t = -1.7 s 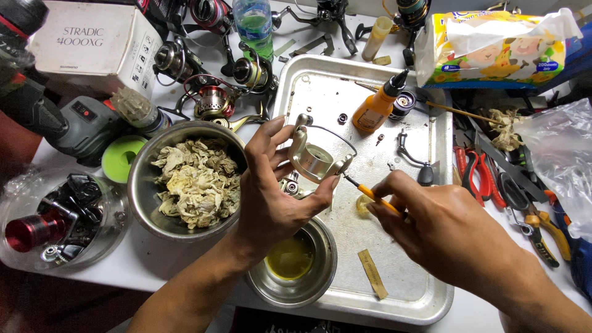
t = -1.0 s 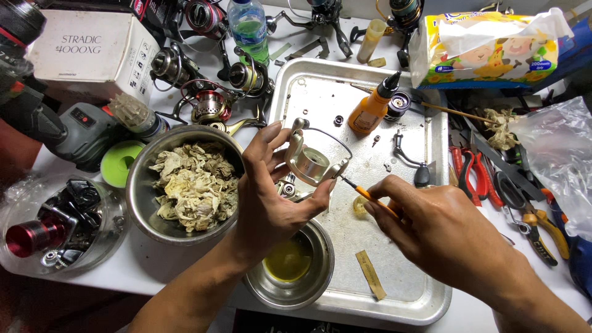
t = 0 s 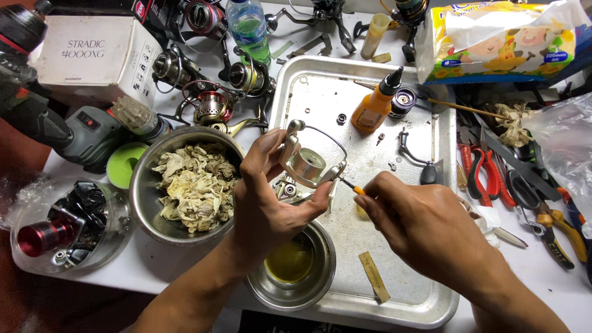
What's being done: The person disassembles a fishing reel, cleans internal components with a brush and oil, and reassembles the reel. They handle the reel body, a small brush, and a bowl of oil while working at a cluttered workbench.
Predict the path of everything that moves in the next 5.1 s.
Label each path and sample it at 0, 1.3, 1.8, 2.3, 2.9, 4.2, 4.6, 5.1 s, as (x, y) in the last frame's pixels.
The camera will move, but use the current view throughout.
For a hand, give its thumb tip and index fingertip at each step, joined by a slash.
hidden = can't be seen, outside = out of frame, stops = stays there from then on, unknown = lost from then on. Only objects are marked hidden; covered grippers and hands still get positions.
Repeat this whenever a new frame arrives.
silver reel rotor with bail wire: (307, 165) (307, 169) (308, 169) (310, 169) (310, 169) (312, 169) (307, 167) (294, 163)
yellow-handled screwdriver: (362, 193) (360, 193) (369, 200) (360, 195) (361, 195) (398, 189) (393, 193) (390, 212)
left hand: (328, 185)/(273, 136) (331, 185)/(280, 149) (330, 185)/(277, 147) (333, 188)/(281, 148) (333, 189)/(280, 149) (297, 189)/(289, 113) (297, 180)/(293, 113) (305, 183)/(266, 107)
right hand: (361, 205)/(376, 208) (359, 202)/(367, 207) (354, 205)/(375, 204) (357, 203)/(368, 218) (353, 205)/(369, 213) (401, 206)/(376, 196) (387, 216)/(385, 177) (392, 230)/(386, 201)

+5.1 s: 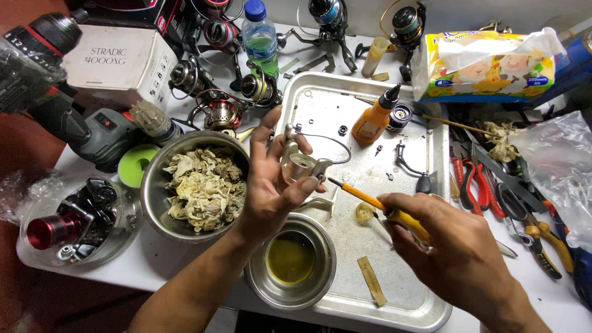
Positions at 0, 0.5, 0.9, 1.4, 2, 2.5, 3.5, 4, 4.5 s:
silver reel rotor with bail wire: (302, 164) (297, 162) (297, 162) (293, 163) (289, 163) (286, 162) (291, 166) (292, 168) (290, 164)
yellow-handled screwdriver: (388, 211) (378, 198) (381, 198) (379, 202) (380, 198) (379, 189) (380, 207) (376, 206) (375, 193)
left hand: (312, 182)/(278, 113) (313, 178)/(264, 111) (314, 179)/(263, 114) (314, 182)/(262, 118) (313, 182)/(264, 121) (309, 177)/(255, 117) (311, 182)/(263, 133) (312, 184)/(269, 136) (309, 179)/(266, 128)
right hand: (391, 228)/(385, 201) (390, 210)/(380, 190) (398, 213)/(386, 188) (383, 222)/(374, 193) (378, 211)/(380, 193) (379, 201)/(387, 177) (374, 233)/(374, 197) (388, 199)/(363, 198) (377, 205)/(382, 188)

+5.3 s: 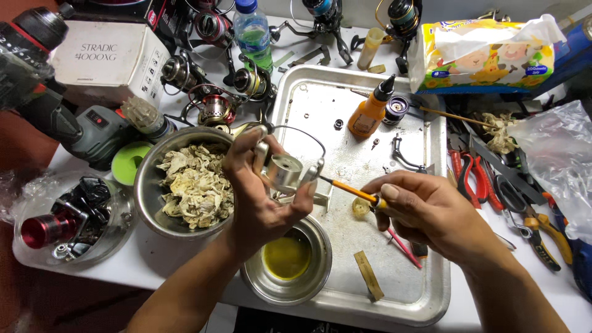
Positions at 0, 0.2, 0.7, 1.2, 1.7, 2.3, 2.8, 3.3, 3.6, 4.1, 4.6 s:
silver reel rotor with bail wire: (284, 169) (281, 160) (283, 161) (285, 163) (287, 161) (284, 158) (292, 163) (304, 156) (310, 160) (313, 162) (314, 164)
yellow-handled screwdriver: (376, 201) (373, 184) (374, 193) (368, 195) (380, 187) (374, 181) (373, 201) (383, 197) (359, 217) (371, 227) (369, 230)
left hand: (302, 184)/(258, 139) (305, 174)/(250, 126) (306, 173)/(255, 124) (305, 176)/(264, 129) (306, 175)/(269, 128) (304, 173)/(256, 120) (312, 181)/(272, 127) (310, 168)/(284, 109) (315, 173)/(293, 114) (322, 177)/(296, 114) (324, 181)/(297, 115)
right hand: (386, 191)/(364, 195) (367, 200)/(376, 184) (370, 216)/(369, 193) (379, 194)/(356, 209) (363, 203)/(368, 181) (362, 193)/(370, 180) (364, 211)/(363, 222) (356, 205)/(358, 176) (343, 206)/(343, 173) (351, 200)/(353, 174) (355, 199)/(352, 178)

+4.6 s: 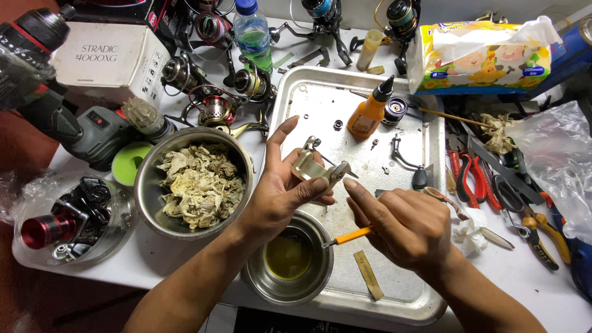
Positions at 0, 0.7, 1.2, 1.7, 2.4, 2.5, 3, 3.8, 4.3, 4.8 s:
yellow-handled screwdriver: hidden (443, 170) (401, 179) (369, 159) (350, 183) stops
crumpled white tissue: (470, 235) (470, 235) (470, 235) (470, 235) (497, 246) (490, 247) hidden (287, 238) (325, 225) (340, 227)
left hand: (321, 183)/(295, 118) (328, 193)/(299, 120) (330, 200)/(305, 139) (323, 186)/(312, 141) (308, 181)/(315, 133) (310, 182)/(318, 135) (314, 198)/(303, 130) (304, 192)/(312, 137) (306, 193)/(316, 139) (312, 197)/(296, 128)
right hand: (352, 201)/(350, 180) (416, 165)/(414, 188) (385, 186)/(392, 168) (369, 177)/(370, 161) (477, 244)/(487, 229) (476, 235)/(499, 218) (335, 205)/(344, 197) (340, 209)/(341, 194) (345, 216)/(345, 199) (365, 218)/(381, 196)

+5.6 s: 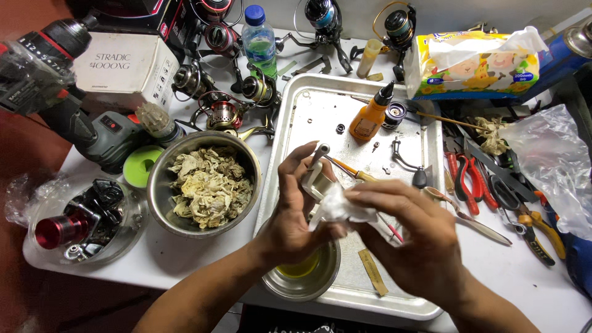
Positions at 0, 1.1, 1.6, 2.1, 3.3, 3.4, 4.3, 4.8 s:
silver reel rotor with bail wire: (317, 180) (322, 187) (316, 199) (326, 182) (333, 192) (333, 192) (315, 174) (312, 159)
crumpled white tissue: (345, 206) (403, 191) (405, 279) stops
left hand: (338, 232)/(310, 148) (323, 211)/(316, 135) (297, 172)/(334, 151) (274, 153)/(328, 157) (337, 205)/(339, 175) (338, 206)/(339, 177) (311, 174)/(326, 158) (301, 153)/(317, 141)
right hand: (353, 221)/(352, 197) (403, 193)/(413, 177) (385, 235)/(386, 219) (364, 183)/(357, 203) (380, 192)/(371, 217) (380, 190)/(372, 220) (390, 163)/(366, 207) (399, 173)/(403, 173)

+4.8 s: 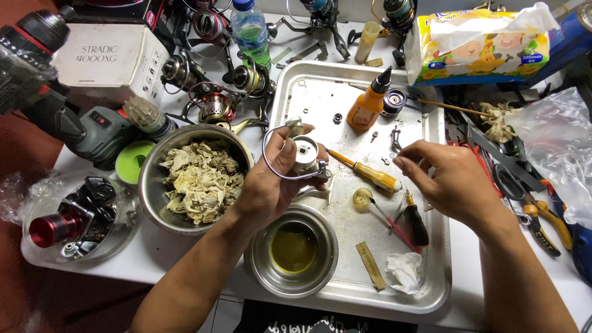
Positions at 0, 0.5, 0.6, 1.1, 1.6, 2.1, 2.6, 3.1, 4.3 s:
silver reel rotor with bail wire: (303, 152) (299, 151) (297, 149) (297, 148) (304, 154) (303, 158) (308, 163) (310, 163) (326, 193)
small red-handled brush: (396, 228) (396, 228) (396, 228) (384, 217) (386, 190) (405, 166) (386, 180) (390, 179) hidden
left hand: (292, 145)/(309, 132) (286, 137)/(311, 129) (285, 135)/(311, 129) (283, 143)/(308, 127) (290, 147)/(287, 141) (287, 170)/(309, 141) (283, 144)/(321, 152) (283, 142)/(321, 155) (315, 167)/(341, 189)
right hand: (397, 163)/(401, 163) (408, 162)/(412, 159) (407, 161)/(412, 159) (390, 235)/(406, 228) (388, 206)/(392, 196) (398, 179)/(390, 175) (376, 193)/(372, 189) (375, 193)/(373, 189) (399, 175)/(387, 169)

